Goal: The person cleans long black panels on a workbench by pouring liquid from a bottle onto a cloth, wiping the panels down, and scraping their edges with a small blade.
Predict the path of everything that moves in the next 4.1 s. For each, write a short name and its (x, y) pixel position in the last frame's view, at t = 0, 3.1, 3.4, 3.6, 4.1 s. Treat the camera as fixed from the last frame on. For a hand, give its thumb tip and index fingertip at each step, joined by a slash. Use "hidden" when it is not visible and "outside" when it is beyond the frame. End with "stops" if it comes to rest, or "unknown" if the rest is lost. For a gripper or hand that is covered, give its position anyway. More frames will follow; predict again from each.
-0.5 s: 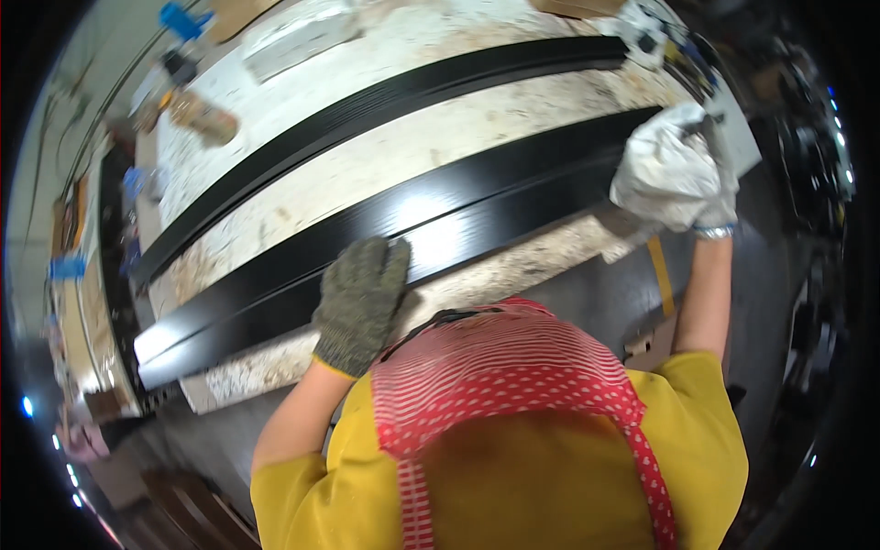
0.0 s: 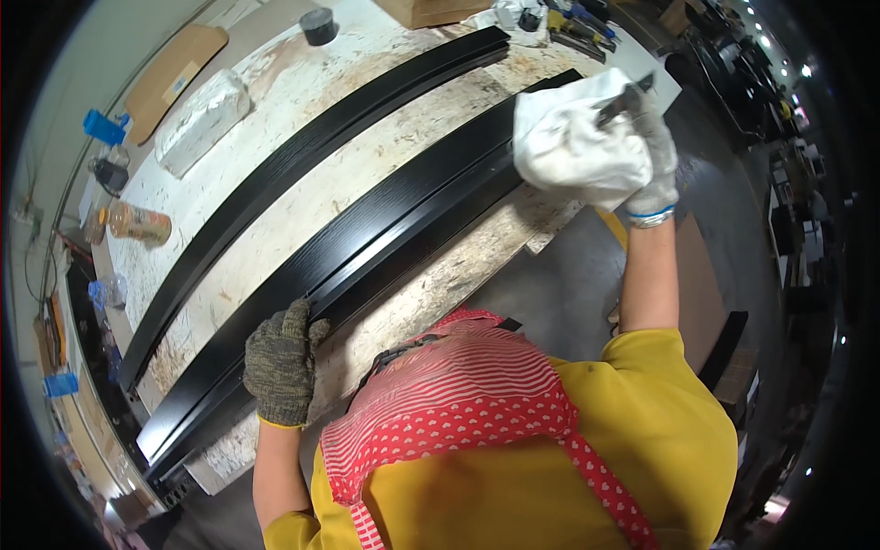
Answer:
white cloth rag: (577, 137) (393, 245) (434, 274) (449, 279) (449, 279)
small flat metal blade: (626, 99) hidden hidden hidden (465, 156)
left hand: (319, 328)/(301, 305) (248, 280)/(254, 284) (240, 280)/(243, 275) (329, 223)/(295, 184) (479, 175)/(474, 144)
right hand: (637, 93)/(610, 80) (400, 279)/(398, 259) (448, 314)/(412, 299) (515, 222)/(484, 203) (497, 163)/(481, 169)

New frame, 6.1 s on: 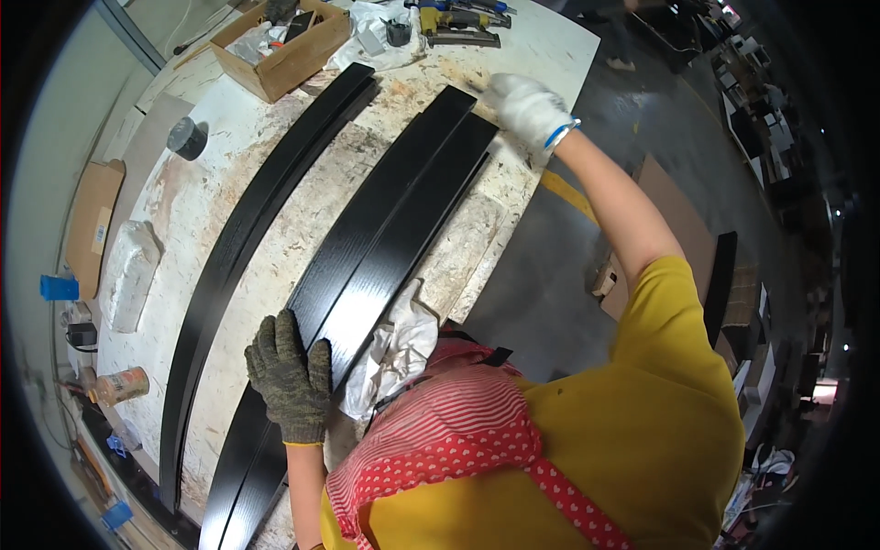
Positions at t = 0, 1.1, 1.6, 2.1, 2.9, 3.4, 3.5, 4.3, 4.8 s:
small flat metal blade: (476, 88) (477, 77) (393, 192) (303, 348) (266, 372) (305, 356) (314, 299) (220, 522) (206, 517)
left hand: (318, 345)/(281, 313) (301, 333)/(272, 312) (295, 333)/(264, 310) (236, 425)/(230, 420) (205, 512)/(198, 503) (210, 520)/(202, 511) (212, 522)/(201, 512) (206, 534)/(197, 523) (207, 535)/(198, 524)
right hand: (489, 100)/(495, 98) (473, 91)/(483, 86) (407, 245)/(411, 247) (337, 326)/(337, 319) (302, 387)/(304, 382) (331, 359)/(331, 346) (329, 320)/(340, 312) (227, 520)/(233, 516) (213, 524)/(221, 520)

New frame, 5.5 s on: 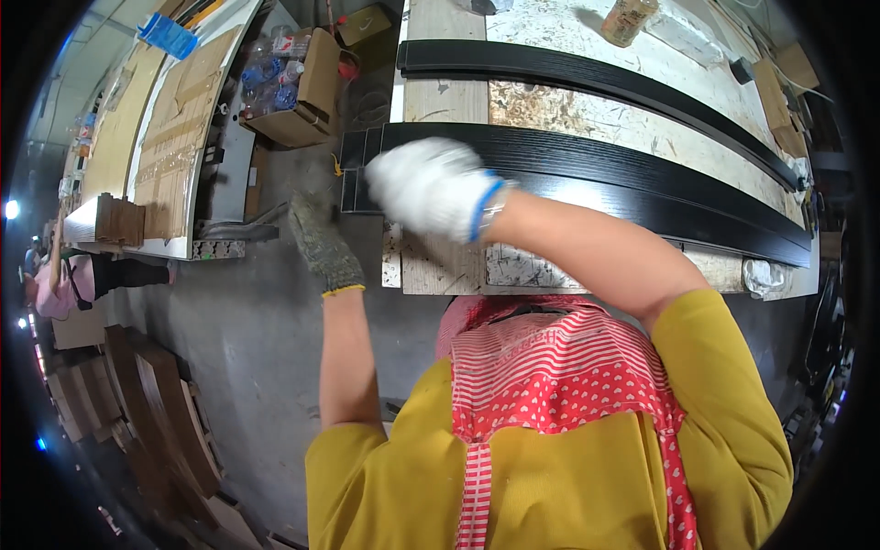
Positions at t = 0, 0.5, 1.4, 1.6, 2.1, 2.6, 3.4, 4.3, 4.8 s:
white cloth rag: (765, 278) (765, 278) (753, 279) (790, 264) (750, 189) (710, 208) (783, 213) (785, 243) (769, 228)
small flat metal blade: (385, 172) (360, 184) hidden hidden hidden hidden hidden hidden hidden
left hand: (302, 203)/(303, 190) (346, 246)/(335, 214) (591, 134)/(610, 117) (585, 141)/(607, 119) (613, 150)/(621, 130) (617, 145)/(618, 132) (674, 165)/(666, 149) (654, 159)/(644, 142) (742, 187)/(738, 173)
right hand: (389, 196)/(410, 192) (397, 218)/(404, 210) (754, 278)/(762, 271) (784, 264)/(795, 253) (740, 196)/(743, 188) (731, 216)/(730, 216) (782, 221)/(779, 214) (794, 238)/(787, 227) (773, 238)/(771, 232)

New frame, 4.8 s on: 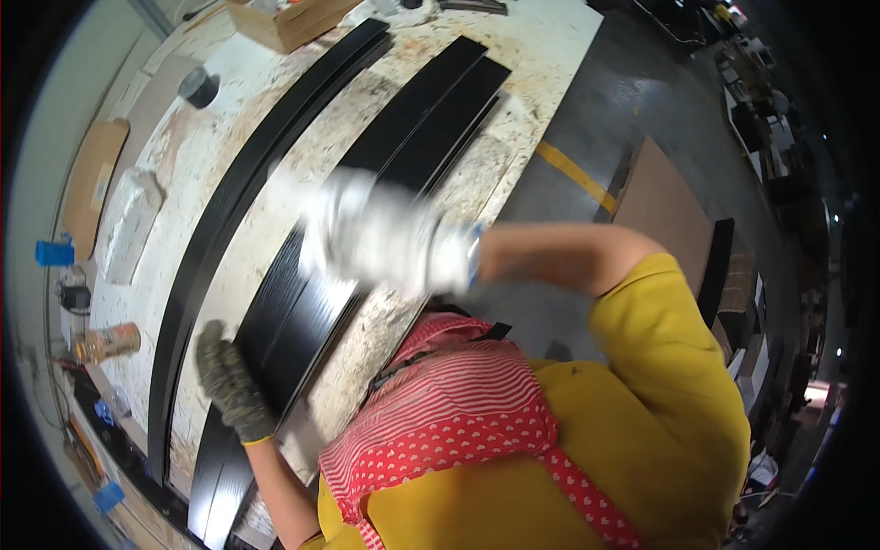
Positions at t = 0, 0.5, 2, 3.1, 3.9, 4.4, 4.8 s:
white cloth rag: (337, 220) (366, 169) (438, 80) (292, 130) (231, 340) (200, 303) (269, 319)
plastic bottle with orange cap: (109, 342) (109, 342) (109, 342) (109, 342) (109, 342) (120, 304) (121, 337)
left hand: (224, 346)/(215, 327) (238, 347)/(230, 329) (253, 343)/(242, 329) (264, 389)/(232, 364) (109, 372)/(99, 373) (120, 317)/(108, 315) (137, 340)/(104, 321)
right hand: (346, 233)/(343, 219) (345, 161)/(362, 165) (470, 79)/(465, 61) (356, 111)/(335, 91) (225, 343)/(227, 308) (204, 317)/(206, 278) (282, 348)/(277, 288)

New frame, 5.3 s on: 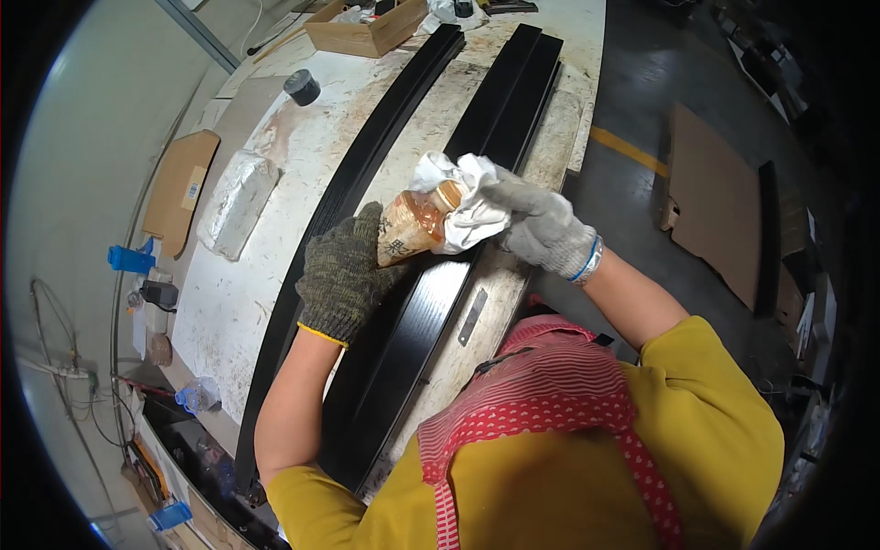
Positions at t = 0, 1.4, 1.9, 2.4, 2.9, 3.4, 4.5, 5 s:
white cloth rag: (465, 199) (465, 200) (333, 194) (578, 97) (471, 105) (498, 89) (491, 94) (509, 49)
plastic bottle with orange cap: (407, 227) (382, 234) (273, 246) (202, 335) stops
left hand: (403, 263)/(374, 208) (361, 266)/(347, 212) (296, 270)/(262, 249) (205, 327)/(194, 329) (426, 396)/(369, 348) (415, 396)/(352, 345) (406, 420)/(340, 364) (403, 425)/(337, 372)
right hand: (491, 189)/(471, 173) (489, 187)/(462, 172) (359, 228)/(351, 193) (603, 84)/(580, 79) (462, 135)/(457, 144) (484, 122)/(484, 127) (496, 112)/(502, 117) (516, 46)/(512, 43)

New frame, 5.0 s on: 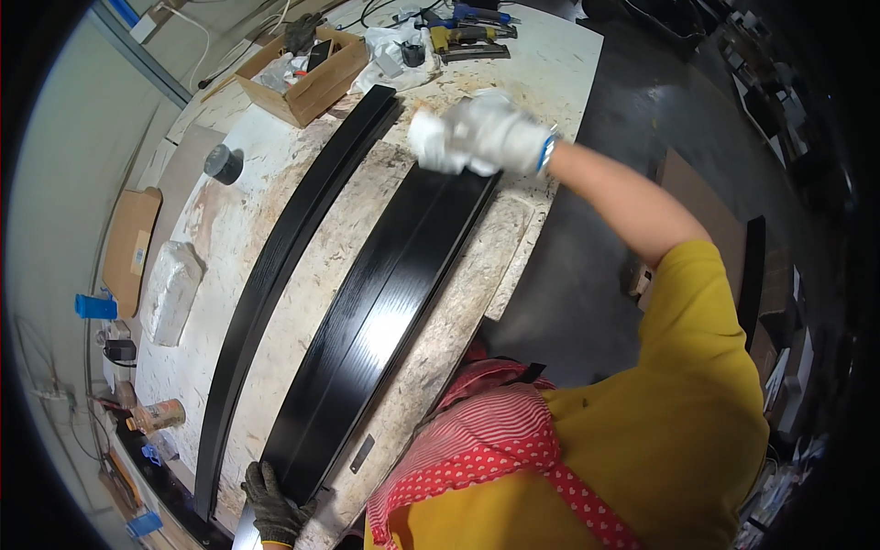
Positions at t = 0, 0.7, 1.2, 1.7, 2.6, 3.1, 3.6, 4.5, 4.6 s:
white cloth rag: (447, 135) (454, 166) (434, 266) (396, 245) (400, 209) (436, 230) (392, 258) (272, 486) (264, 491)
small flat metal blade: (362, 454) (362, 454) (362, 454) (362, 454) (362, 454) (362, 454) (362, 454) (289, 498) hidden
left hand: (315, 509)/(261, 465) (312, 507)/(261, 465) (315, 498)/(262, 457) (316, 511)/(262, 467) (321, 495)/(266, 456) (305, 526)/(255, 494) (302, 526)/(258, 498) (266, 528)/(241, 508) (239, 541)/(225, 532)
right hand: (455, 132)/(454, 124) (446, 190)/(446, 179) (426, 278)/(412, 286) (380, 300)/(388, 274) (395, 230)/(372, 228) (412, 234)/(423, 226) (374, 265)/(378, 267) (299, 503)/(287, 497) (284, 501)/(274, 498)

